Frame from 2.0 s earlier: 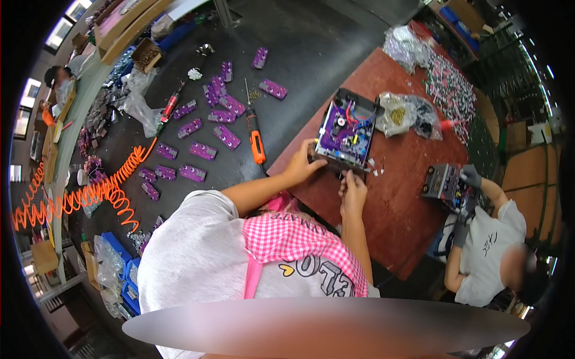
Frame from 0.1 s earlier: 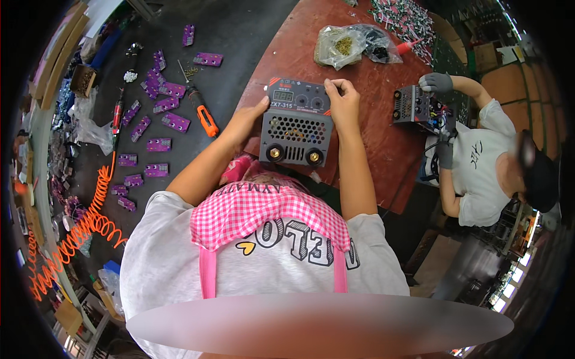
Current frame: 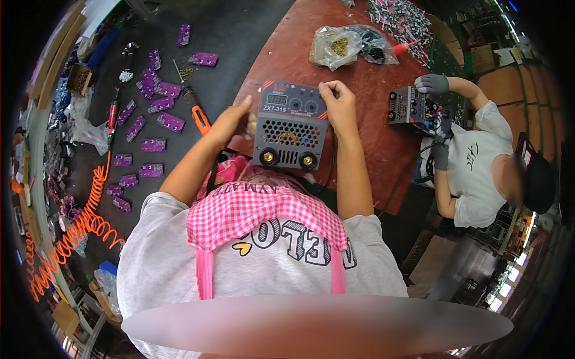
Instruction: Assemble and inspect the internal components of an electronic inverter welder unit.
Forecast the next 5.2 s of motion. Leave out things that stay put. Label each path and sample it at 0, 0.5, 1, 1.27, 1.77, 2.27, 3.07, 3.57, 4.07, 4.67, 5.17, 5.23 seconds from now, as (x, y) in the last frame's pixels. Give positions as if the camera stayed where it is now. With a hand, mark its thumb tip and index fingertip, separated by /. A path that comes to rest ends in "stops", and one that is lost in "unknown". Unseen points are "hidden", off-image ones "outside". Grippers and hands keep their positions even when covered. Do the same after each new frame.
grey inverter welder unit: (291, 126) (283, 135) (281, 140) (286, 133) (300, 127) (290, 122) (290, 123) (285, 125) (283, 125) (288, 123) stops
black control knob: hidden hidden (374, 58) (376, 56) (348, 100) (315, 124) (311, 106) (300, 102) (297, 102) stops
left hand: (248, 97)/(255, 121) (252, 98)/(251, 86) (256, 96)/(252, 86) (256, 98)/(254, 86) (259, 93)/(254, 85) (280, 120)/(276, 98) (284, 124)/(283, 110) (285, 124)/(284, 113) (282, 122)/(276, 102) (281, 121)/(266, 94) stops
right hand: (321, 83)/(322, 87) (373, 61)/(373, 63) (373, 61)/(378, 56) (379, 61)/(379, 57) (353, 104)/(349, 90) (311, 124)/(314, 111) (312, 108)/(313, 96) (305, 105)/(302, 93) stops

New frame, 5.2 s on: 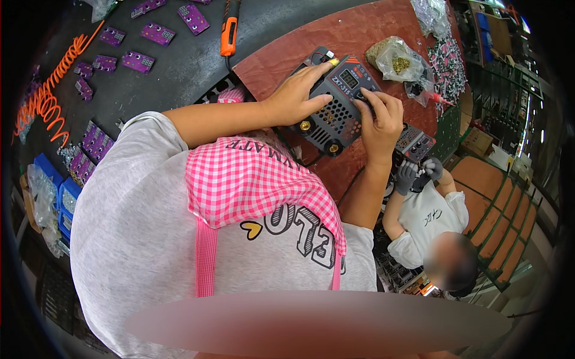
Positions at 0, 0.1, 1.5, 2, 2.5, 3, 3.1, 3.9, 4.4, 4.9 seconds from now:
grey inverter welder unit: (334, 103) (334, 103) (332, 103) (304, 105) (303, 109) (316, 104) (318, 102) (342, 107) stops
black control knob: hidden hidden hidden hidden (417, 88) (384, 124) (377, 122) (373, 109) stops
left hand: (330, 97)/(331, 62) (330, 97)/(332, 62) (315, 52)/(319, 37) (299, 53)/(306, 44) (293, 55)/(302, 46) (303, 52)/(305, 45) (305, 49)/(306, 43) (339, 100)/(352, 70) (340, 101)/(351, 73) (340, 103)/(351, 77)
right hand: (362, 100)/(367, 90) (362, 101)/(368, 90) (397, 107)/(401, 100) (416, 92)/(418, 91) (416, 87)/(421, 88) (379, 123)/(390, 117) (371, 123)/(382, 115) (368, 110)/(382, 106) (367, 109)/(377, 103) (367, 108)/(377, 103)

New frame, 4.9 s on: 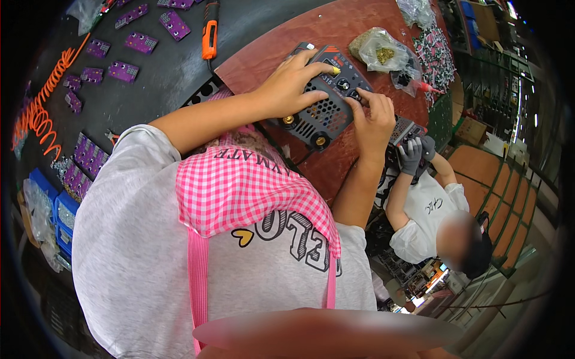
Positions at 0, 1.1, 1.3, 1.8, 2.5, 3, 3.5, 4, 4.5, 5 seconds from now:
grey inverter welder unit: (322, 99) (323, 99) (324, 103) (319, 92) (308, 77) stops
black control knob: (357, 96) (384, 113) stops
left hand: (323, 95)/(332, 68) (320, 85)/(321, 51) (323, 89)/(321, 57) (324, 46)/(336, 42) (269, 40)/(266, 44) (279, 22)/(279, 28) (285, 22)/(283, 33) (285, 25)/(283, 34) (279, 37)/(270, 45) (276, 43)/(269, 49)
right hand: (352, 98)/(361, 92) (358, 100)/(371, 89) (372, 105)/(373, 95) (335, 158)/(332, 147) (323, 136)/(325, 130) (324, 132)/(328, 127) stops

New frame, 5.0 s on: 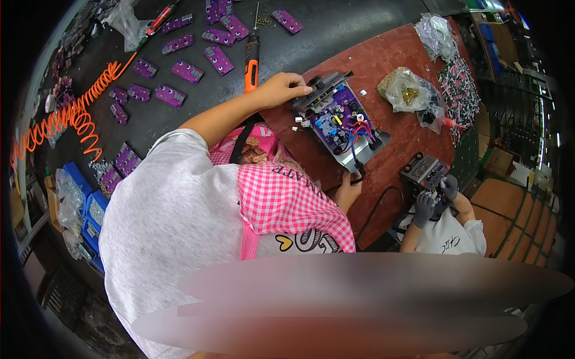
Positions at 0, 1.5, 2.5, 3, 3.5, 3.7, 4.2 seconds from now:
grey inverter welder unit: (341, 122) (367, 146) (365, 150) (356, 153) (349, 169) stops
black control knob: (366, 131) (366, 131) (396, 167) (403, 186) (403, 186) (403, 186) (387, 185)
left hand: (310, 88)/(304, 92) (348, 143)/(357, 127) (381, 162)/(392, 155) (360, 130)/(366, 118) (332, 154)/(327, 134) (331, 158)/(325, 140) (331, 160)/(326, 141)
right hand: (349, 169)/(353, 163) (375, 183)/(376, 175) (373, 181)/(375, 173) (373, 166)/(374, 160) (407, 190)/(406, 187) (366, 181)/(384, 182) (366, 176)/(380, 175)

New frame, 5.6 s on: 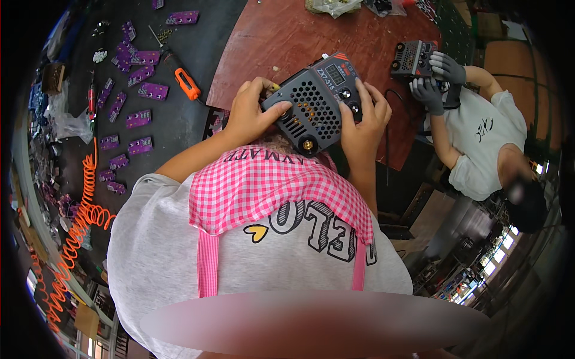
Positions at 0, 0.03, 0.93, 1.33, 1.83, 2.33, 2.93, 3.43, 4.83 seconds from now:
grey inverter welder unit: (316, 104) (316, 104) (319, 104) (317, 102) (317, 102) (317, 102) (317, 101) (318, 101) (268, 82)
black control knob: (345, 94) (345, 94) (345, 94) (345, 94) (345, 94) (346, 90) (344, 89) (236, 82) (236, 82)
black control knob: (355, 108) (355, 108) (357, 109) (353, 103) (227, 105) stops
left hand: (289, 104)/(275, 88) (289, 104)/(275, 88) (290, 104)/(276, 88) (288, 103)/(275, 86) (289, 102)/(276, 86) (290, 102)/(276, 86) (290, 102)/(276, 86) (288, 101)/(278, 84) (231, 81)/(224, 68)
right hand: (345, 103)/(351, 87) (346, 104)/(352, 88) (357, 115)/(353, 101) (359, 108)/(351, 90) (344, 95)/(356, 89) (339, 93)/(350, 82) (344, 95)/(350, 83) (376, 92)/(379, 81) (328, 96)/(324, 103)

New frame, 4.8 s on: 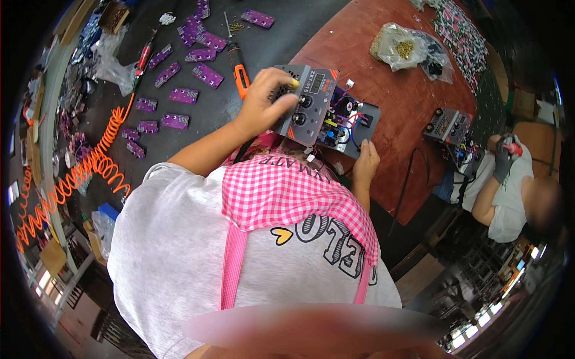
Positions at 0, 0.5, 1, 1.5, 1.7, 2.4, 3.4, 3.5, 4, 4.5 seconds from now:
grey inverter welder unit: (322, 109) (324, 108) (327, 108) (331, 109) (330, 109) (329, 109) (328, 110) (327, 109) (324, 109) (308, 105)
black control knob: (299, 118) (299, 118) (299, 118) (299, 118) (299, 118) (299, 118) (313, 122) (312, 121) (305, 121) (276, 105)
left hand: (295, 97)/(292, 83) (313, 112)/(308, 92) (321, 111)/(317, 95) (319, 109)/(319, 98) (321, 112)/(326, 97) (321, 114)/(319, 100) (311, 131)/(310, 113) (310, 130)/(313, 115) (308, 132)/(308, 116) (260, 72)/(276, 78)
right hand: (366, 139)/(360, 145) (370, 139)/(362, 141) (370, 139)/(363, 140) (371, 139)/(363, 141) (370, 139)/(363, 142) (370, 139)/(362, 140) (369, 137)/(361, 141) (368, 137)/(360, 141) (363, 137)/(357, 143) (353, 131)/(351, 133)

